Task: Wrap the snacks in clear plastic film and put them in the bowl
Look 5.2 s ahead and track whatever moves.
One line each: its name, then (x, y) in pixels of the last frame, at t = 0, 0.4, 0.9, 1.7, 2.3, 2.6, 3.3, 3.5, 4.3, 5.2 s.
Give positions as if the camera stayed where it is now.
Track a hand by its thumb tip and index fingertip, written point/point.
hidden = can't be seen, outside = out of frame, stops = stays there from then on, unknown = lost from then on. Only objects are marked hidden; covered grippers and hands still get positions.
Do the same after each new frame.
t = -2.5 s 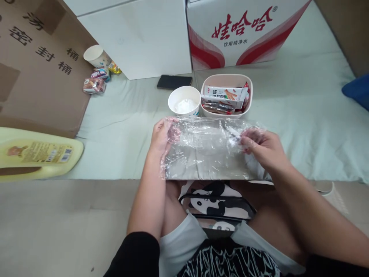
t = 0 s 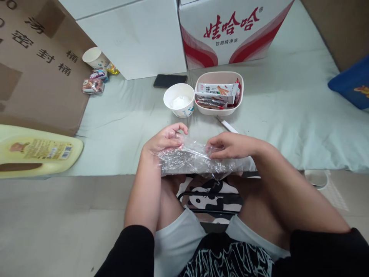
clear plastic film: (193, 158) (199, 143) (203, 148) (200, 142) (201, 151) (201, 142) (202, 138) (204, 140) (204, 134) (161, 105)
left hand: (185, 142)/(185, 134) (151, 104)/(174, 111) (197, 134)/(200, 130) (199, 130)/(197, 131) (191, 137)/(191, 134) (195, 136)/(187, 124) (198, 136)/(197, 133) (186, 133)/(188, 133) (208, 145)/(205, 129) (163, 112)/(155, 112)
right hand: (210, 159)/(206, 156) (205, 148)/(213, 145) (207, 137)/(212, 144) (205, 139)/(206, 133) (222, 133)/(216, 135) (212, 136)/(217, 119) (212, 136)/(214, 130) (225, 132)/(221, 135) (210, 143)/(208, 141) (208, 139)/(206, 139)

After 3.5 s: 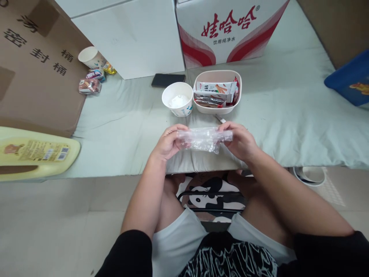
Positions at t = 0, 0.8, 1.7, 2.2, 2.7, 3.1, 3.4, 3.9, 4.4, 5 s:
clear plastic film: (203, 138) (203, 133) (159, 105) hidden hidden hidden (179, 104) stops
clear plastic film: (90, 87) (90, 87) (90, 87) (90, 87) (90, 87) (90, 87) (90, 87) (88, 86) (125, 99) (211, 129)
red and brown snack packets: (90, 87) (90, 87) (90, 87) (90, 87) (90, 87) (90, 87) (90, 87) (88, 86) (126, 100) (210, 129)
left hand: (185, 132)/(187, 132) (207, 144)/(204, 127) (161, 111)/(153, 111) (188, 109)/(187, 108) (188, 115)/(186, 113) (151, 90)/(152, 90) (125, 109)/(123, 104) (107, 98)/(101, 94) unknown
right hand: (224, 130)/(220, 133) (210, 141)/(207, 139) (207, 138)/(205, 138) (209, 134)/(204, 137) (208, 135)/(202, 135) (198, 141)/(193, 140) (192, 151)/(189, 148) (190, 153)/(187, 150) (201, 158)/(195, 158) (209, 139)/(212, 124)

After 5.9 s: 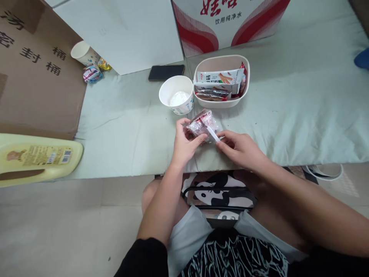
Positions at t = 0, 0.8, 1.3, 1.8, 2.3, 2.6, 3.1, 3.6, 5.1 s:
clear plastic film: (201, 125) (209, 129) (207, 137) (208, 130) (202, 135) (204, 138) (205, 130) (204, 129) (192, 137)
red and brown snack packets: (201, 125) (208, 130) (209, 137) (208, 129) (206, 130) (206, 135) (208, 139) (210, 143) (235, 125)
white utility knife: (218, 138) (239, 122) (245, 127) stops
left hand: (208, 135)/(191, 124) (207, 133)/(192, 129) (198, 130)/(193, 126) (179, 129)/(175, 121) (186, 135)/(179, 123) (189, 130)/(185, 139) (199, 146)/(191, 134) (199, 144)/(193, 135) (177, 132)/(177, 130)
right hand: (216, 143)/(211, 141) (243, 126)/(239, 122) (223, 143)/(210, 133) (243, 124)/(232, 118) (219, 154)/(214, 156) (225, 138)/(218, 135) (213, 135)/(214, 134) (210, 147)/(215, 133) (236, 131)/(237, 115)

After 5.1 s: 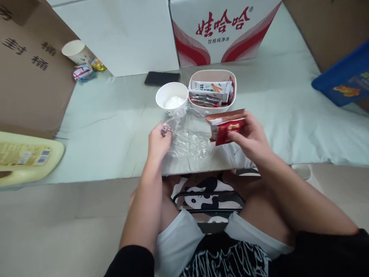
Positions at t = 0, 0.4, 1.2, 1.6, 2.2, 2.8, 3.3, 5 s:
clear plastic film: (187, 138) (200, 139) (189, 136) (188, 155) (197, 157) (202, 151) (204, 144) (199, 144)
red and brown snack packets: (227, 127) (234, 48) (217, 74) stops
left hand: (173, 134)/(173, 132) (180, 133)/(182, 131) (186, 136)/(185, 135) (180, 126)/(179, 130) (184, 142)/(178, 123) (181, 124)/(175, 123) (171, 123)/(166, 125) (176, 135)/(172, 116)
right hand: (228, 132)/(228, 120) (231, 64)/(232, 42) (201, 143)/(196, 144) (221, 207)/(207, 200) (210, 136)/(214, 138) (228, 135)/(231, 134) (239, 124)/(242, 117) (224, 161)/(218, 150)

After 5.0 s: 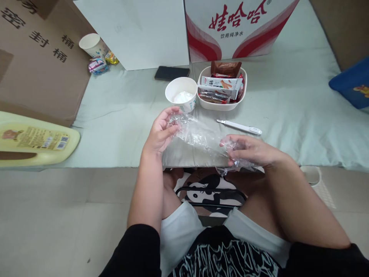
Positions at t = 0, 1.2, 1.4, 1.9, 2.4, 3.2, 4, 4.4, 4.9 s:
clear plastic film: (203, 138) (204, 141) (207, 140) (199, 142) (204, 142) (200, 132) (201, 137) (210, 120) (200, 136)
left hand: (181, 128)/(178, 110) (180, 113)/(207, 130) (210, 136)/(211, 131) (195, 139)/(194, 137) (196, 129)/(195, 137) (192, 123)/(191, 118) (186, 125)/(186, 132) (193, 122)/(188, 121) (211, 134)/(210, 130)
right hand: (227, 155)/(221, 145) (212, 138)/(219, 141) (213, 137)/(216, 133) (223, 139)/(221, 146) (226, 122)/(225, 136) (216, 133)/(217, 134) (232, 127)/(227, 136) (225, 131)/(227, 127) (209, 141)/(210, 133)

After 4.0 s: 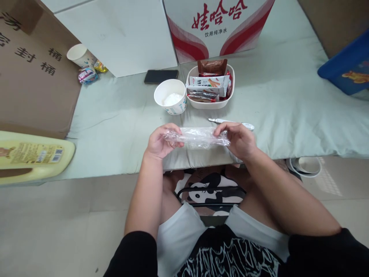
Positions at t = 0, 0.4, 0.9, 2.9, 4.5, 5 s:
clear plastic film: (196, 138) (204, 119) (196, 137) hidden (170, 101) (170, 101)
blue, pink and yellow snack packets: (91, 74) (91, 74) (91, 74) (91, 74) (88, 74) (90, 98)
left hand: (175, 128)/(177, 134) (183, 124)/(178, 123) (202, 134)/(202, 130) (170, 104)/(173, 99) (103, 70)/(98, 69) (103, 105)/(105, 103)
right hand: (221, 125)/(217, 135) (216, 130)/(218, 125) (201, 141)/(202, 133) (200, 123)/(197, 130) unknown

